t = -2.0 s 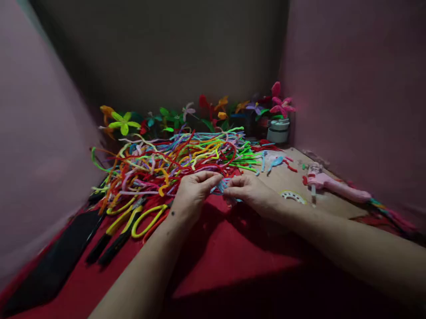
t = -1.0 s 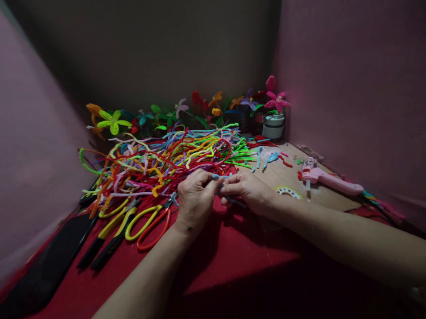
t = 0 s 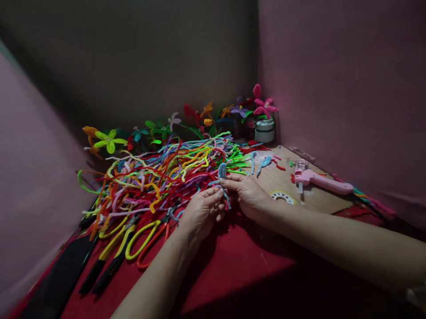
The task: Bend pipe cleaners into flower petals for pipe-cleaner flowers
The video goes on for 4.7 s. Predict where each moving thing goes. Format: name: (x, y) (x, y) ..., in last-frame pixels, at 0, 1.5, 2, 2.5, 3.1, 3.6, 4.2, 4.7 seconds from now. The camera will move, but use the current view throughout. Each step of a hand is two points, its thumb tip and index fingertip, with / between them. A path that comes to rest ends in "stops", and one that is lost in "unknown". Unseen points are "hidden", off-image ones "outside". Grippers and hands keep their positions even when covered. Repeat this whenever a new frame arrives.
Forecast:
light blue pipe-cleaner petal: (222, 175) (215, 184) (217, 189) (215, 192) (219, 190) (218, 193) (216, 189) (220, 186)
left hand: (226, 191)/(227, 194) (210, 186)/(211, 183) (218, 192)/(218, 197) (218, 196)/(217, 199) (220, 190)/(220, 190) (217, 185)/(215, 189) (220, 196)/(215, 197) (220, 197)/(215, 197)
right hand: (218, 181)/(222, 184) (216, 191)/(222, 197) (219, 199)/(225, 200) (216, 207)/(225, 208) (221, 207)/(228, 206) (216, 205)/(226, 207) (220, 191)/(221, 200) (217, 192)/(224, 196)

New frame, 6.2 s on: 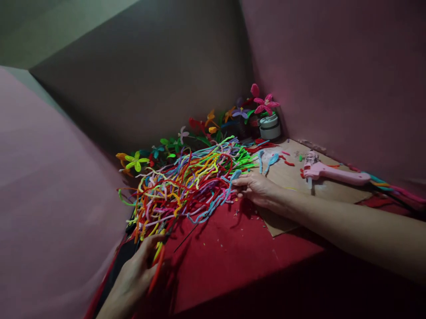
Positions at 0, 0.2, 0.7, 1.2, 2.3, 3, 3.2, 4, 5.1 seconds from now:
light blue pipe-cleaner petal: (234, 178) (232, 181) (229, 185) (229, 188) (228, 186) (227, 193) (227, 189) (227, 192) (232, 143)
scissors with yellow and orange handles: hidden (177, 253) (217, 225) (220, 224) (177, 245) stops
right hand: (232, 183)/(237, 183) (229, 186)/(234, 187) (229, 195)/(232, 193) (227, 198)/(231, 195) (229, 195)/(234, 195) (229, 198)/(235, 202) (230, 196)/(235, 199) (227, 200)/(233, 203) (228, 203)/(230, 206)

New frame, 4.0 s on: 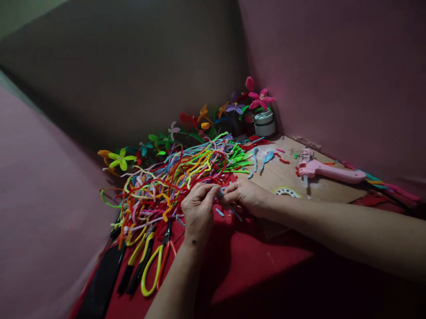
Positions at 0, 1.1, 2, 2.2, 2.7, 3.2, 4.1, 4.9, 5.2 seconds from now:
light blue pipe-cleaner petal: (220, 193) (226, 140) (267, 155) stops
long light blue pipe cleaner: hidden (238, 182) (230, 189) (228, 189) (220, 191) (195, 192) (232, 183) (228, 180) (237, 180)
left hand: (217, 188)/(221, 190) (234, 158)/(232, 166) (211, 198)/(211, 198) (212, 201)/(213, 200) (208, 199)/(210, 202) (173, 190)/(175, 187) (230, 202)/(234, 203) (230, 193)/(231, 202) (236, 200)/(237, 208)
right hand: (220, 202)/(226, 205) (222, 205)/(223, 208) (226, 246)/(235, 252) (222, 240)/(231, 244) (220, 216)/(210, 212) (228, 201)/(219, 197) (237, 158)/(237, 158) (228, 168)/(224, 169) (237, 160)/(242, 157)

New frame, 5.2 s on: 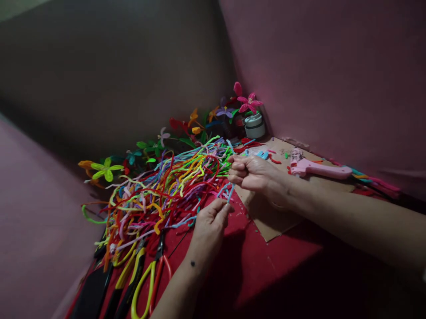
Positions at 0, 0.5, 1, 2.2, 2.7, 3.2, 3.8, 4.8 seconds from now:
long light blue pipe cleaner: (232, 184) (236, 176) (230, 175) (259, 168) (250, 170) (263, 171) (259, 169) (265, 158)
left hand: (232, 205)/(233, 214) (225, 200)/(227, 209) (218, 200)/(219, 203) (215, 202)/(218, 203) (212, 199)/(213, 199) (212, 200)/(214, 198) (212, 202)/(213, 206) (216, 202)/(217, 200)
right hand: (230, 164)/(235, 160) (243, 145)/(247, 139) (216, 191)/(216, 192) (217, 191)/(215, 195) (218, 189)/(218, 193) (214, 194)/(216, 199) (214, 194)/(217, 202) (216, 190)/(222, 199)

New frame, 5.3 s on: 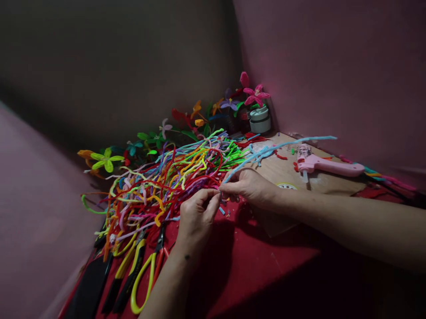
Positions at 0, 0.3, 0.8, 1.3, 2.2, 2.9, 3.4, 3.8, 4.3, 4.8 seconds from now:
long light blue pipe cleaner: (270, 148) (281, 145) (276, 142) (268, 129) (278, 146) (256, 136) (268, 153) (214, 143) (237, 146) (242, 170)
left hand: (220, 197)/(223, 197) (220, 197)/(223, 200) (224, 196)/(226, 199) (220, 199)/(227, 203) (219, 204)/(224, 208) (219, 202)/(220, 209) (217, 194)/(221, 204) (230, 211)/(221, 217) (227, 198)/(230, 208) (233, 210)/(229, 223)
right hand: (221, 190)/(224, 197) (222, 192)/(223, 198) (222, 191)/(224, 197) (221, 194)/(222, 200) (221, 197)/(222, 204) (220, 199)/(221, 202) (219, 192)/(220, 197) (218, 188)/(226, 193) (222, 170)/(229, 175) (244, 140)/(247, 140)

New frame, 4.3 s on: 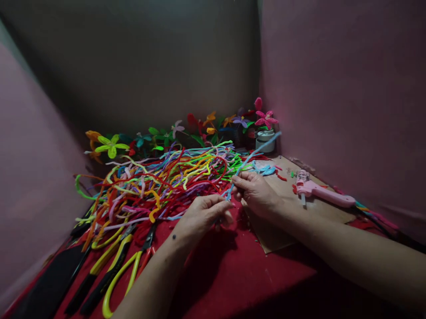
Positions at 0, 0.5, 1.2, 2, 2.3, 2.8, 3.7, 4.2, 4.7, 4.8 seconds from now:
long light blue pipe cleaner: (250, 158) (248, 181) (206, 202) (190, 198) (184, 198) (209, 183) (206, 174) (198, 178) (197, 184) (197, 186)
left hand: (232, 204)/(232, 215) (234, 218)/(228, 231) (167, 217)/(166, 222) (143, 189)/(139, 198) (139, 180)/(135, 194) (193, 187)/(196, 189) (215, 172)/(213, 175) (211, 179)/(212, 182) (199, 177)/(199, 185) (199, 177)/(198, 185)
right hand: (231, 177)/(236, 184) (253, 155)/(256, 156) (240, 164)/(246, 166) (225, 162)/(219, 163) (222, 168)/(221, 169) (229, 166)/(228, 166) (212, 185)/(211, 191) (209, 185)/(208, 201) (210, 195)/(209, 195) (209, 199)/(206, 198)

